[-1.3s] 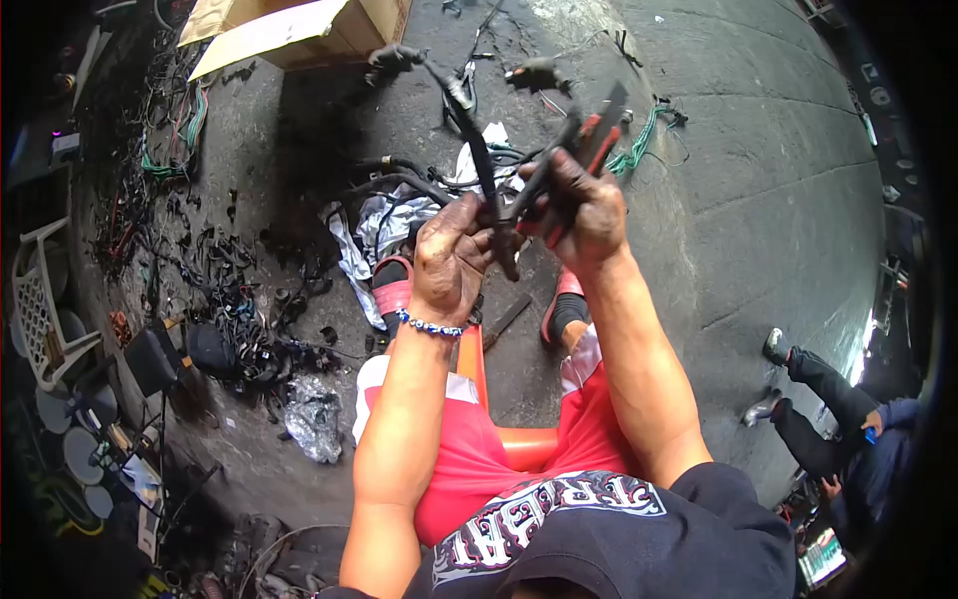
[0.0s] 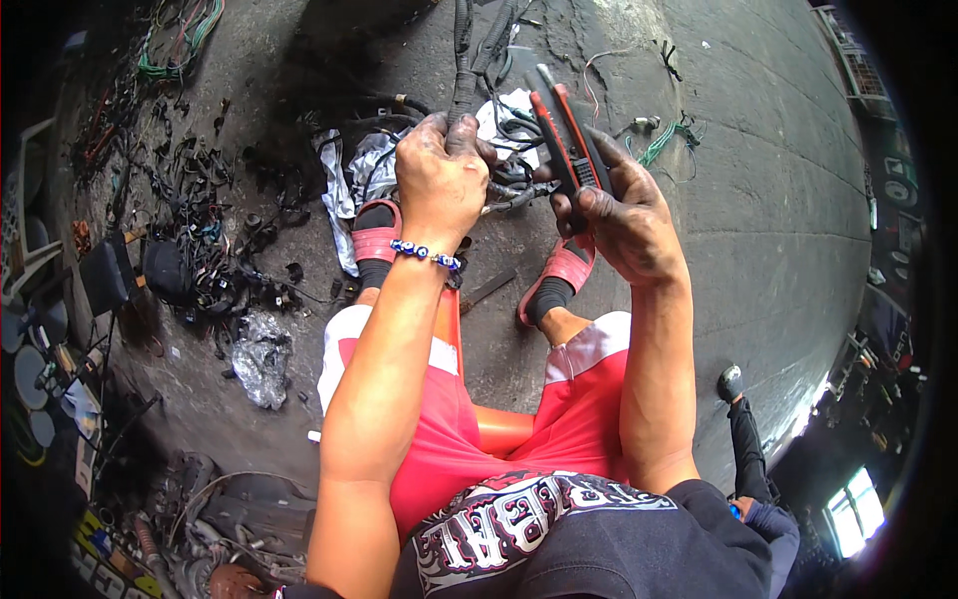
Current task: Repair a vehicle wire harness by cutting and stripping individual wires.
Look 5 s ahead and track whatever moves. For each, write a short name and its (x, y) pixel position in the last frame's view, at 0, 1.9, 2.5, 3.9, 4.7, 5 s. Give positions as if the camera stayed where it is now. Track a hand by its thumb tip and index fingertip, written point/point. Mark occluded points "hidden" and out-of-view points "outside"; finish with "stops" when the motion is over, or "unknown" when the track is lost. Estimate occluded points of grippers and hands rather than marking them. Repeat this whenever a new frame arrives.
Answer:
red and black utility knife: (569, 144) (557, 174) (667, 139) (609, 135) (570, 134) (597, 136)
black branched wire harness with rubber grommets: (463, 117) (493, 135) (517, 172) (547, 164) (532, 152) (536, 147)
left hand: (470, 122)/(478, 136) (496, 171)/(493, 186) (510, 200)/(504, 208) (541, 194)/(541, 198) (521, 170)/(530, 199) (537, 170)/(550, 197)
right hand: (582, 193)/(566, 129) (579, 191)/(571, 168) (648, 159)/(652, 148) (563, 164)/(563, 170) (540, 161)/(541, 171) (553, 151)/(551, 144)

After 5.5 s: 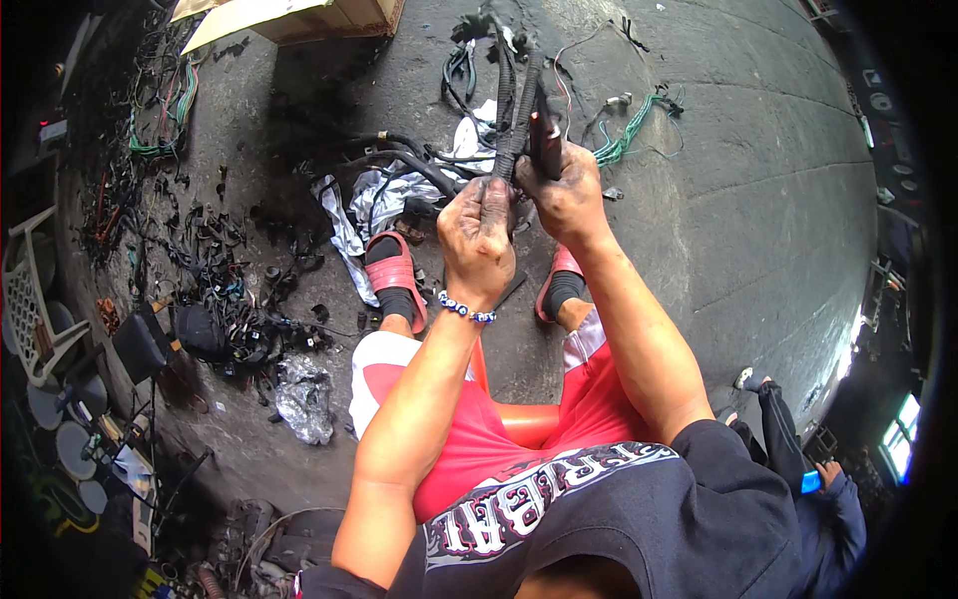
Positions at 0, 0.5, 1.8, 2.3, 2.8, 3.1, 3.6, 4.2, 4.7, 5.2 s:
red and black utility knife: (545, 145) (548, 133) (563, 124) (532, 144) (575, 139) (594, 134) (606, 129) (583, 130) (580, 132) (586, 126)
black branched wire harness with rubber grommets: (504, 162) (593, 231) (518, 172) (446, 171) (486, 184) (491, 185) (486, 186) (466, 177) (484, 187) (485, 181)
left hand: (500, 183)/(508, 201) (555, 222)/(564, 244) (512, 191)/(513, 178) (432, 167)/(461, 160) (504, 190)/(511, 204) (505, 193)/(505, 205) (504, 193)/(507, 204) (479, 174)/(484, 179) (508, 196)/(509, 204) (503, 182)/(504, 183)
right hand: (519, 163)/(529, 174) (514, 155)/(512, 165) (519, 161)/(527, 159) (491, 190)/(506, 183) (559, 118)/(544, 108) (550, 129)/(565, 111) (569, 114)/(577, 110) (546, 126)/(553, 116) (526, 152)/(536, 135) (545, 136)/(549, 122)

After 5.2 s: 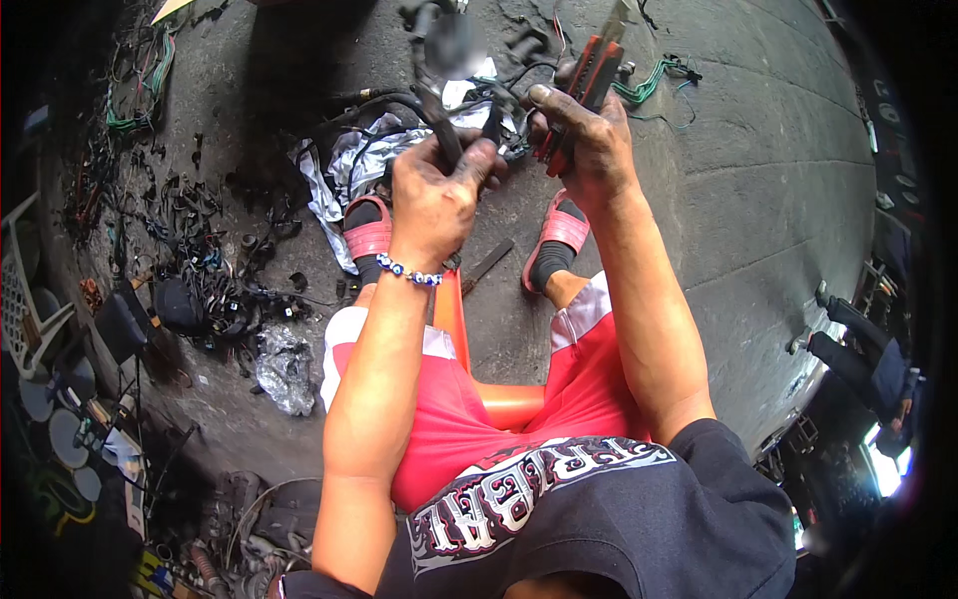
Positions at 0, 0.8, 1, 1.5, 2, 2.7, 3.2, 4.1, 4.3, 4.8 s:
red and black utility knife: (587, 87) (516, 136) (519, 126) (496, 149) (521, 142) (503, 138) (518, 141) (522, 128) (546, 105) (531, 122)
black branched wire harness with rubber grommets: (467, 144) (430, 144) (436, 142) (392, 157) (428, 159) (381, 157) (432, 147) (427, 149) (434, 139) (448, 158)
left hand: (488, 145)/(490, 146) (462, 138)/(459, 141) (466, 143)/(461, 152) (424, 152)/(421, 157) (456, 157)/(454, 163) (411, 149)/(411, 156) (455, 157)/(451, 163) (453, 153)/(451, 166) (450, 146)/(451, 160) (470, 161)/(466, 160)
right hand: (539, 96)/(544, 81) (527, 143)/(531, 125) (534, 130)/(542, 120) (520, 164)/(503, 130) (532, 150)/(526, 132) (513, 149)/(509, 110) (530, 153)/(524, 134) (526, 134)/(533, 122) (579, 101)/(585, 89) (488, 128)/(500, 97)

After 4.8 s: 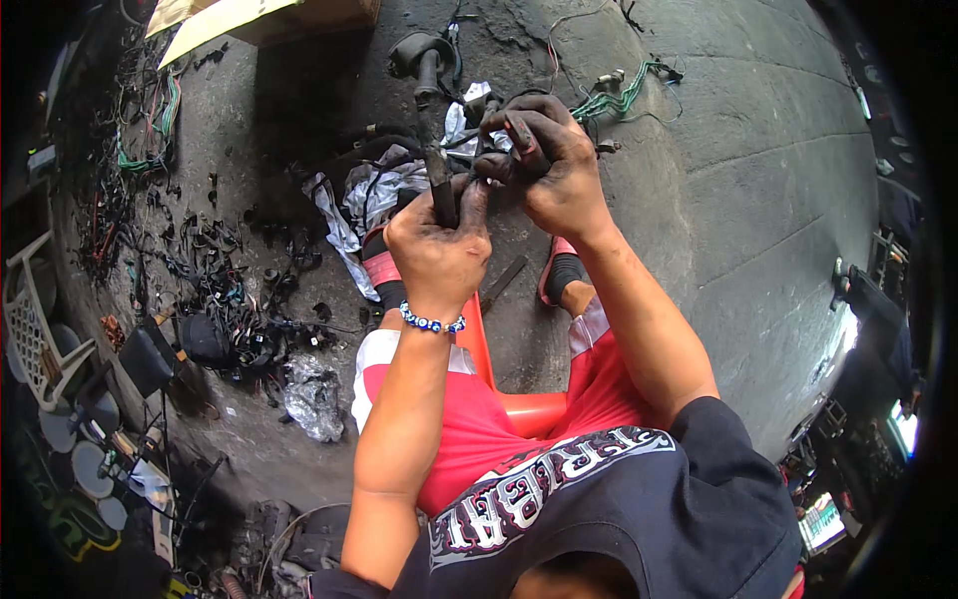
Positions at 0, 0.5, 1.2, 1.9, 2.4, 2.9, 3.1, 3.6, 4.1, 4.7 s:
red and black utility knife: (527, 145) (658, 85) (536, 129) (528, 147) (536, 122) (537, 135) (541, 128) (537, 132) (531, 141) (531, 138)
black branched wire harness with rubber grommets: (457, 186) (457, 214) (451, 198) (456, 196) (447, 172) (458, 180) (458, 174) (461, 175) (462, 173) (459, 164)
left hand: (476, 187)/(473, 186) (471, 215)/(467, 217) (472, 194)/(475, 193) (478, 194)/(477, 195) (464, 178)/(466, 179) (483, 176)/(483, 171) (483, 171)/(480, 171) (488, 172)/(486, 171) (487, 172)/(486, 176) (480, 167)/(485, 167)
right hand: (489, 155)/(497, 126) (608, 92)/(610, 100) (487, 161)/(483, 159) (500, 164)/(514, 172) (495, 149)/(495, 152) (496, 156)/(502, 162) (500, 148)/(501, 154) (504, 160)/(502, 163) (504, 161)/(506, 166) (497, 156)/(499, 155)

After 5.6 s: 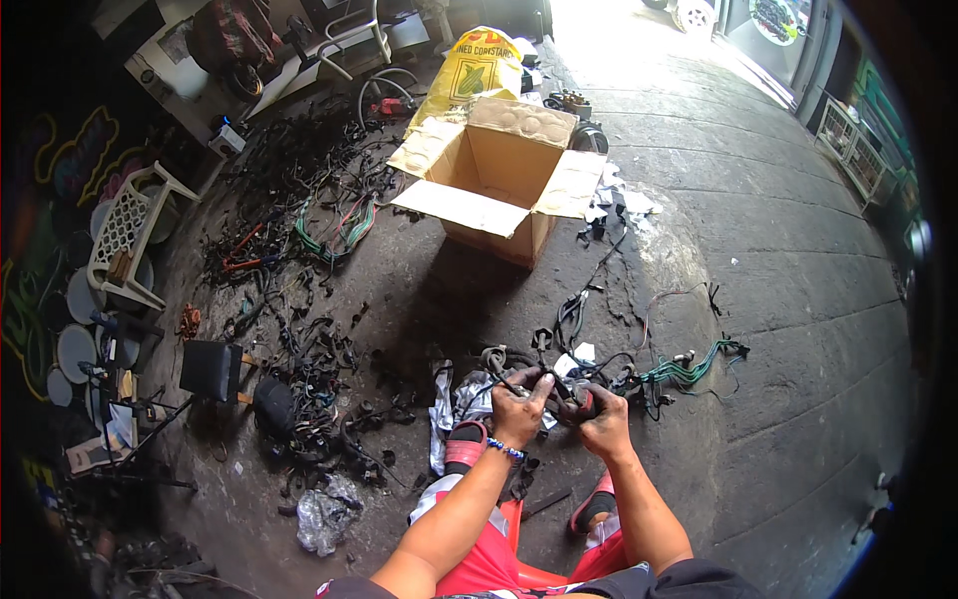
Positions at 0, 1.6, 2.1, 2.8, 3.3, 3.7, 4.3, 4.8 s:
red and black utility knife: (585, 401) (578, 409) (560, 411) (615, 382) (622, 383) (619, 386) (629, 379) (620, 388)
black branched wire harness with rubber grommets: (533, 380) (536, 386) (528, 385) (560, 391) (575, 396) (579, 395) (585, 393) (568, 401)
left hand: (550, 377)/(546, 378) (554, 393)/(556, 384) (546, 386)/(540, 385) (573, 393)/(572, 393) (587, 401)/(587, 405) (588, 403)/(586, 408) (594, 402)/(587, 410) (583, 408)/(578, 414)
right hand: (566, 408)/(575, 393) (565, 415)/(573, 405) (556, 421)/(564, 412) (590, 382)/(592, 387) (597, 385)/(598, 389) (604, 390)/(607, 394) (611, 388)/(611, 393) (604, 393)/(605, 401)

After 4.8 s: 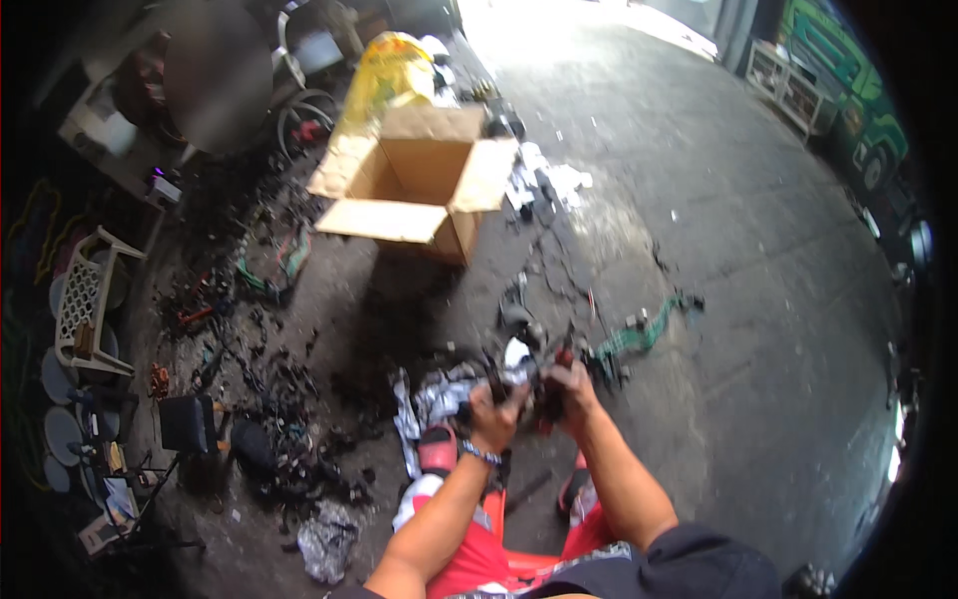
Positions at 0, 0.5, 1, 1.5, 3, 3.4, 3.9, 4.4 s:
red and black utility knife: (563, 361) (558, 368) (550, 380) (552, 384) (545, 359) (538, 368) (570, 352) (569, 365)
black branched wire harness with rubber grommets: (512, 383) (493, 372) (490, 372) (497, 377) (502, 376) (503, 376) (521, 372) (523, 376)
left hand: (529, 388)/(526, 394) (508, 368)/(507, 370) (512, 374)/(504, 383) (512, 385)/(503, 389) (509, 382)/(507, 384) (515, 382)/(512, 380) (522, 375)/(524, 375) (520, 376)/(526, 378)
right hand: (546, 369)/(550, 377) (544, 379)/(552, 365) (553, 384)/(552, 376) (561, 386)/(559, 378) (525, 369)/(527, 377) (519, 378)/(519, 379) (548, 363)/(547, 361) (548, 379)/(546, 366)

